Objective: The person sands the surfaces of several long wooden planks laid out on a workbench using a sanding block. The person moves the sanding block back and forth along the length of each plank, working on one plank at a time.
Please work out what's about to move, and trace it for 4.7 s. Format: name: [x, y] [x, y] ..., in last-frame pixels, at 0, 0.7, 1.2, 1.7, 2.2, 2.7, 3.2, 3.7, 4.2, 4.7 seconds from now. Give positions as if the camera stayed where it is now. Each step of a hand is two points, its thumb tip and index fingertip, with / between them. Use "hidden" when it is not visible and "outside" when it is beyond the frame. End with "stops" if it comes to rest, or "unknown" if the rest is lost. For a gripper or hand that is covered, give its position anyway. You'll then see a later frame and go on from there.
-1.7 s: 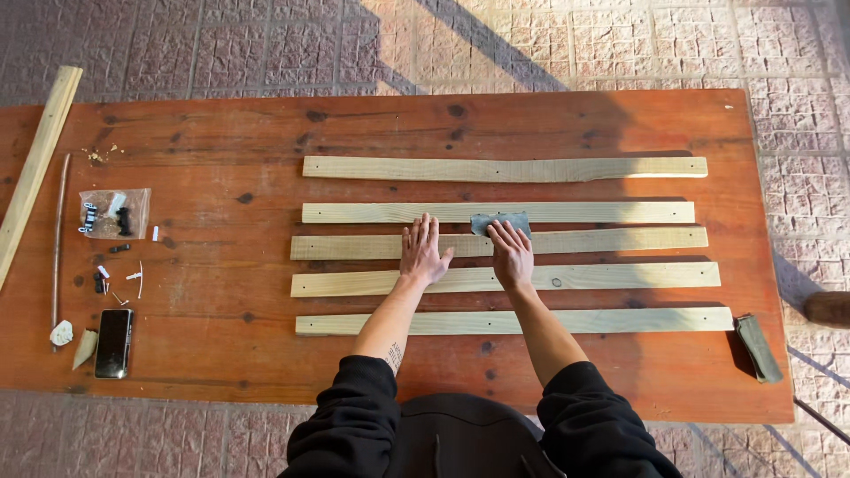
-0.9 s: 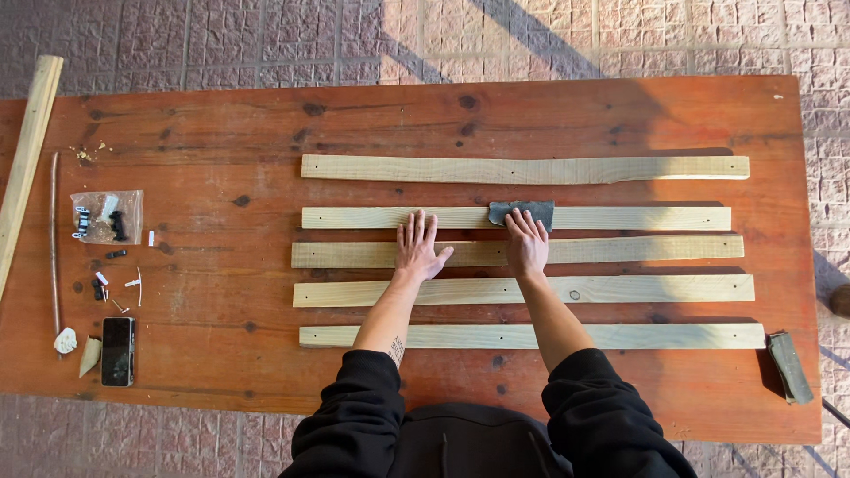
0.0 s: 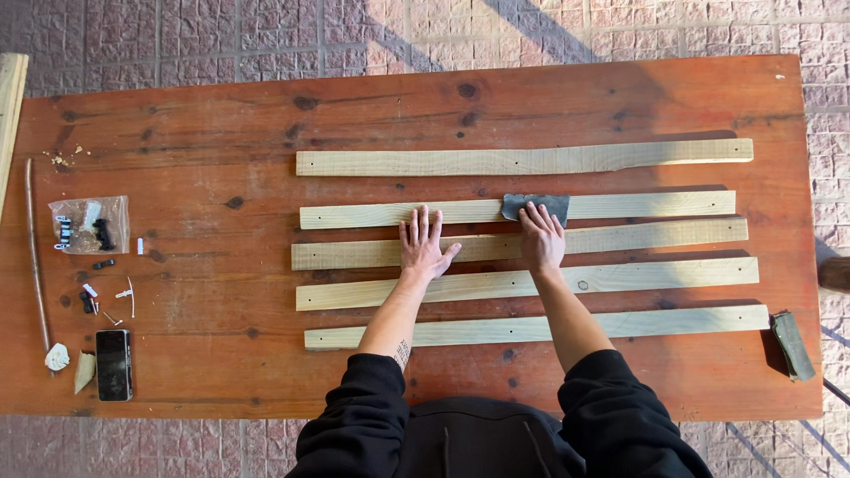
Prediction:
grey sheet of sandpaper: [535, 210] [508, 212] [485, 214] [531, 213] [473, 213] [531, 212] [484, 212] [511, 213] [517, 213] [482, 213]
right hand: [527, 226]/[520, 209] [505, 231]/[494, 214] [479, 231]/[470, 216] [523, 228]/[517, 213] [470, 232]/[460, 218] [522, 228]/[517, 213] [479, 230]/[470, 216] [504, 231]/[495, 215] [512, 231]/[504, 215] [477, 230]/[468, 216]

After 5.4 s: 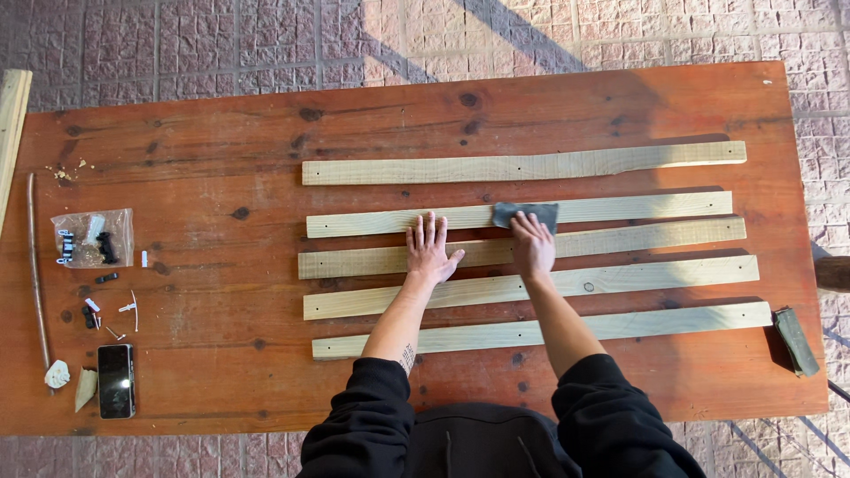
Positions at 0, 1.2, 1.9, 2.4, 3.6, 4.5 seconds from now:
grey sheet of sandpaper: [525, 216] [478, 218] [490, 217] [538, 215] [512, 214] [611, 222]
left hand: [463, 252]/[442, 220] [462, 252]/[443, 219] [463, 251]/[443, 219] [463, 251]/[442, 219] [457, 247]/[437, 219] [547, 255]/[523, 221]
right hand: [518, 231]/[510, 219] [476, 236]/[466, 223] [484, 232]/[475, 221] [529, 229]/[524, 217] [513, 231]/[503, 214] [609, 241]/[601, 224]

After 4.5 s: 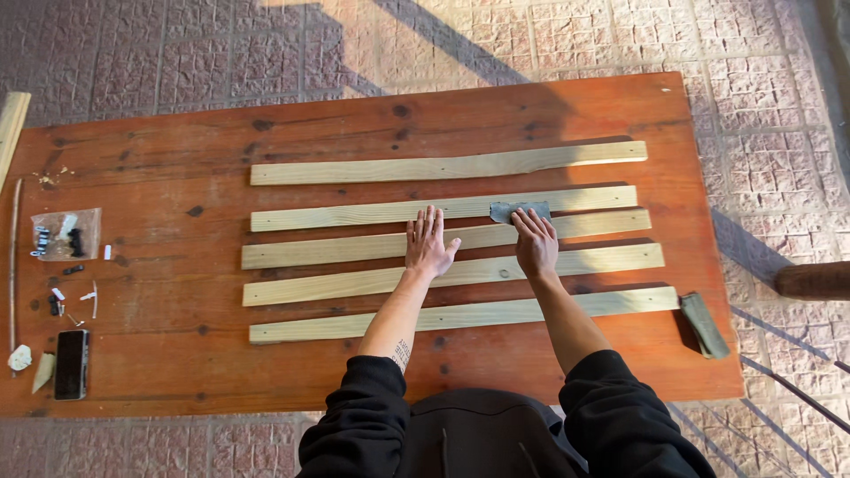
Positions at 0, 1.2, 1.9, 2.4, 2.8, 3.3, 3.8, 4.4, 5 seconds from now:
grey sheet of sandpaper: [521, 211] [523, 204] [543, 201] [495, 206] [551, 204] [494, 207] [550, 204] [517, 206] [495, 207]
left hand: [459, 240]/[440, 211] [484, 232]/[463, 207] stops
right hand: [521, 229]/[512, 213] [521, 221]/[511, 205] [544, 220]/[534, 203] [496, 225]/[484, 211] [550, 218]/[542, 206] [497, 223]/[486, 211] [549, 220]/[540, 206] [523, 225]/[509, 211] [497, 228]/[483, 212]

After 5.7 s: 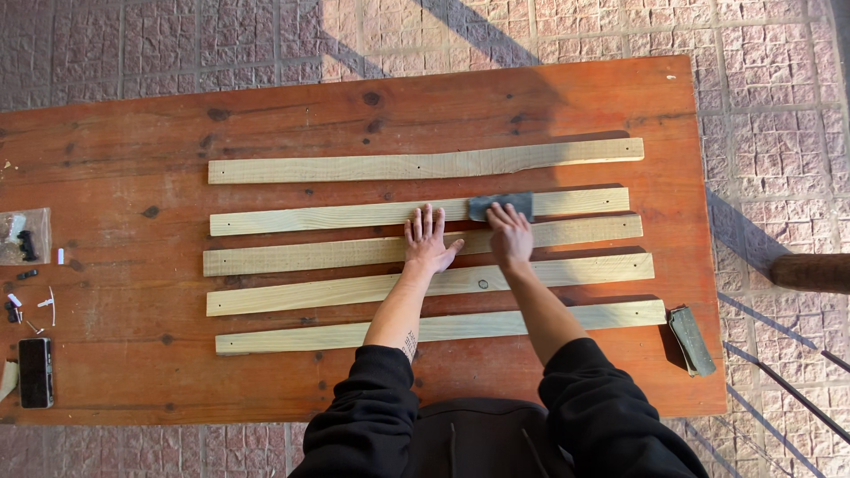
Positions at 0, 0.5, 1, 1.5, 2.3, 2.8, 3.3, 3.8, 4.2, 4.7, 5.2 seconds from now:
grey sheet of sandpaper: [501, 207] [529, 204] [478, 210] [538, 206] [524, 205] [506, 209] [560, 211] [616, 204] [602, 201] [554, 205] [605, 201]
left hand: [463, 241]/[441, 210] [463, 242]/[441, 212] [461, 242]/[440, 211] [462, 242]/[440, 211] [463, 242]/[441, 211] [464, 235]/[444, 206] [507, 242]/[485, 211] [558, 239]/[530, 208] stops
right hand: [500, 228]/[487, 209] [530, 225]/[516, 206] [479, 230]/[466, 214] [536, 225]/[526, 207] [526, 226]/[512, 209] [509, 228]/[495, 211] [559, 230]/[547, 214] [616, 222]/[604, 206] [601, 219]/[589, 202] [554, 225]/[540, 209] [605, 222]/[593, 203]

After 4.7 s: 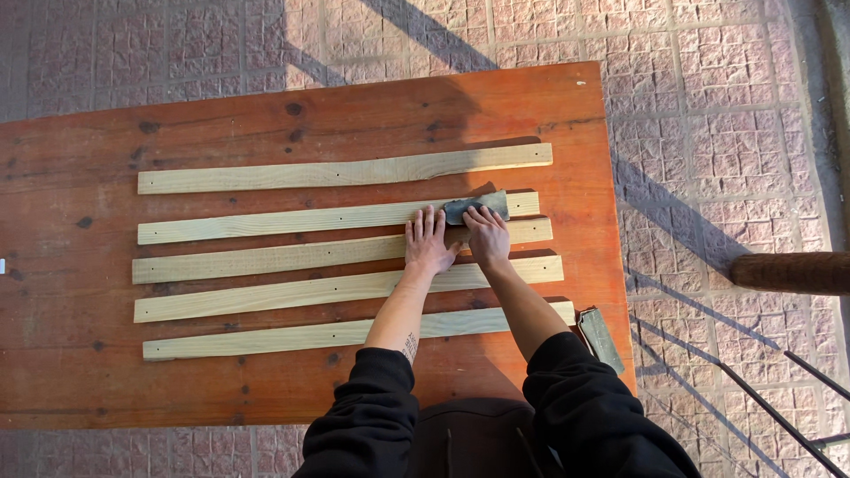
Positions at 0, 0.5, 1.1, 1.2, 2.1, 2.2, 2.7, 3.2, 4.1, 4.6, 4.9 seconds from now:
grey sheet of sandpaper: [475, 208] [527, 204] [494, 204] [510, 204] [518, 204] [536, 204] [480, 206] [528, 204] [521, 205] [509, 206] [528, 205]
right hand: [477, 228]/[463, 213] [527, 225]/[516, 206] [494, 224]/[480, 208] [511, 223]/[497, 206] [522, 225]/[508, 209] [538, 224]/[525, 207] [479, 229]/[467, 212] [528, 223]/[515, 205] [520, 226]/[508, 207] [510, 226]/[497, 209] [526, 224]/[515, 205]

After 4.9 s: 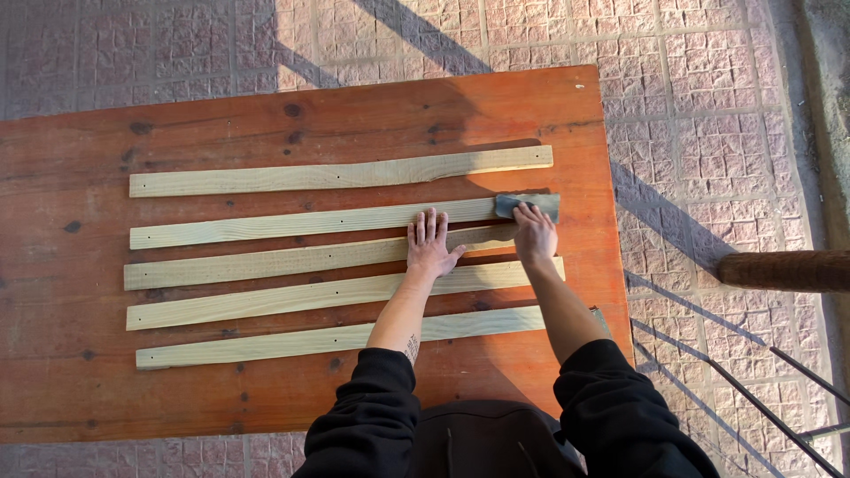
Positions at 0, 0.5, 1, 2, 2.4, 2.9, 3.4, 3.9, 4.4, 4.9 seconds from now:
grey sheet of sandpaper: [527, 207] [500, 209] [507, 208] [478, 212] [526, 207] [512, 226] [514, 269] [507, 284] [417, 292] [365, 305]
left hand: [466, 246]/[444, 216] [466, 246]/[444, 216] [467, 246]/[444, 215] [465, 247]/[444, 215] [464, 245]/[443, 216] [462, 258]/[444, 224] [463, 304]/[445, 264] [452, 327]/[432, 285] [357, 330]/[344, 291] [316, 342]/[305, 300]
right hand: [525, 226]/[514, 207] [502, 231]/[487, 213] [508, 230]/[494, 211] [480, 236]/[466, 216] [528, 228]/[515, 211] [517, 244]/[502, 230] [518, 285]/[504, 275] [512, 300]/[498, 289] [425, 310]/[409, 296] [373, 322]/[355, 308]

